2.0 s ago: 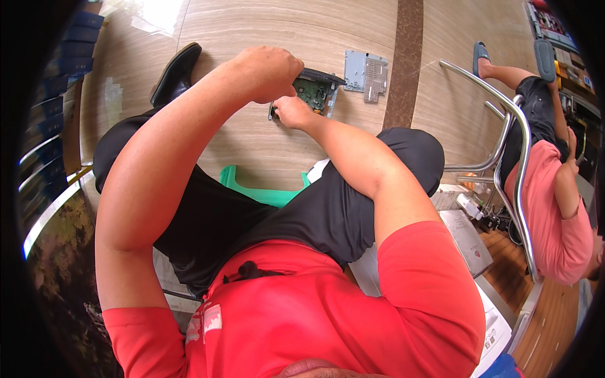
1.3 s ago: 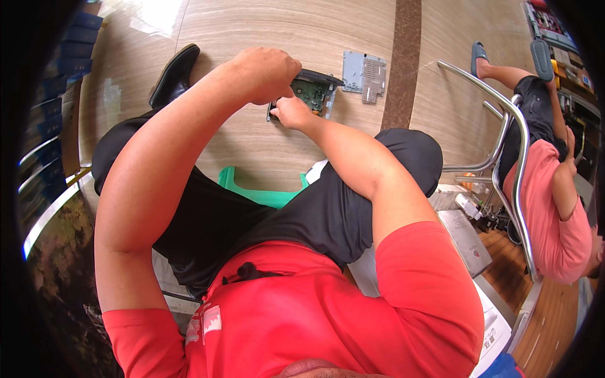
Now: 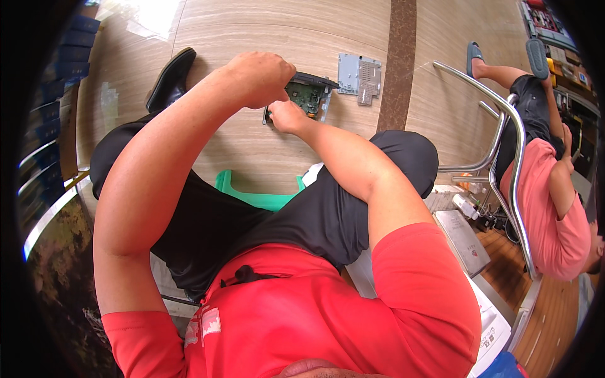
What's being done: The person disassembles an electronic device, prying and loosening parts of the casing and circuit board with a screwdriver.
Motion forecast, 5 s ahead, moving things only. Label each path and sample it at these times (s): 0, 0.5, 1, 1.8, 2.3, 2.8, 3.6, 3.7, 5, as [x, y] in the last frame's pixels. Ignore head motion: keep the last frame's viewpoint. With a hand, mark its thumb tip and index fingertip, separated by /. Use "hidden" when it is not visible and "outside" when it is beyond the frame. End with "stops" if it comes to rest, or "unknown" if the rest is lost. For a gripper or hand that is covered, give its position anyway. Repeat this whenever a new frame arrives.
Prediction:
green-handled screwdriver: [268, 113] [270, 113] [271, 113] [268, 114] hidden hidden hidden hidden [306, 86]
left hand: [279, 98]/[278, 79] [278, 98]/[277, 80] [279, 97]/[277, 80] [278, 98]/[276, 80] [278, 98]/[274, 80] [278, 98]/[275, 80] [275, 97]/[272, 80] [276, 97]/[273, 80] [261, 94]/[274, 75]
right hand: [275, 116]/[271, 116] [268, 114]/[270, 113] [270, 113]/[267, 112] [270, 114]/[267, 114] [270, 115]/[273, 113] [266, 118]/[266, 115] [278, 111]/[277, 112] [278, 111]/[277, 112] [318, 93]/[314, 85]

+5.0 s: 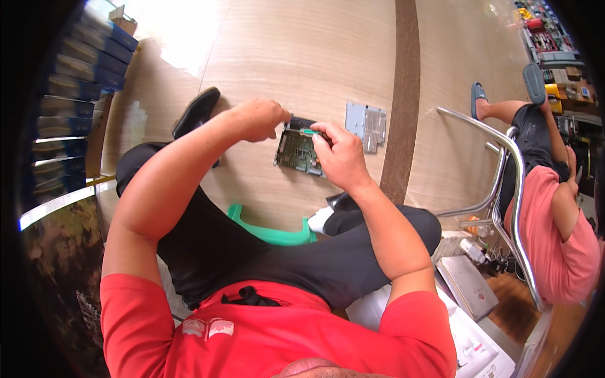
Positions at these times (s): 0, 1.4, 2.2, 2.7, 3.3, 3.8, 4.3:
green-handled screwdriver: [307, 132] [310, 120] [309, 114] [312, 115] stops
left hand: [272, 138]/[284, 122] [283, 125]/[284, 120] [287, 119]/[279, 114] [288, 122]/[277, 117] stops
right hand: [317, 138]/[314, 131] [323, 127]/[321, 118] [326, 120]/[324, 111] [326, 118]/[326, 109] [323, 120]/[325, 112] stops

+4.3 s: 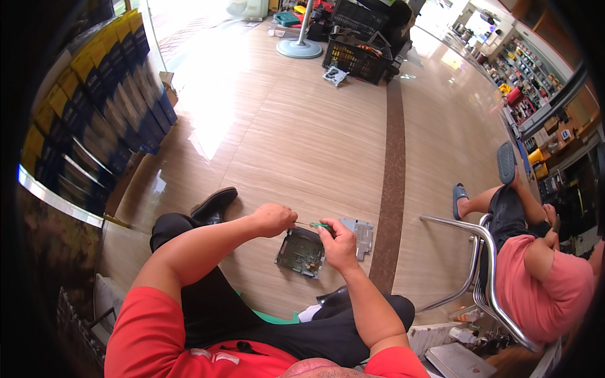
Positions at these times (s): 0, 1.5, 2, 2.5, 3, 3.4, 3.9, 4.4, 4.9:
left hand: [294, 226]/[287, 222] [300, 215]/[289, 215] [301, 217]/[291, 216] [299, 213]/[295, 212] stops

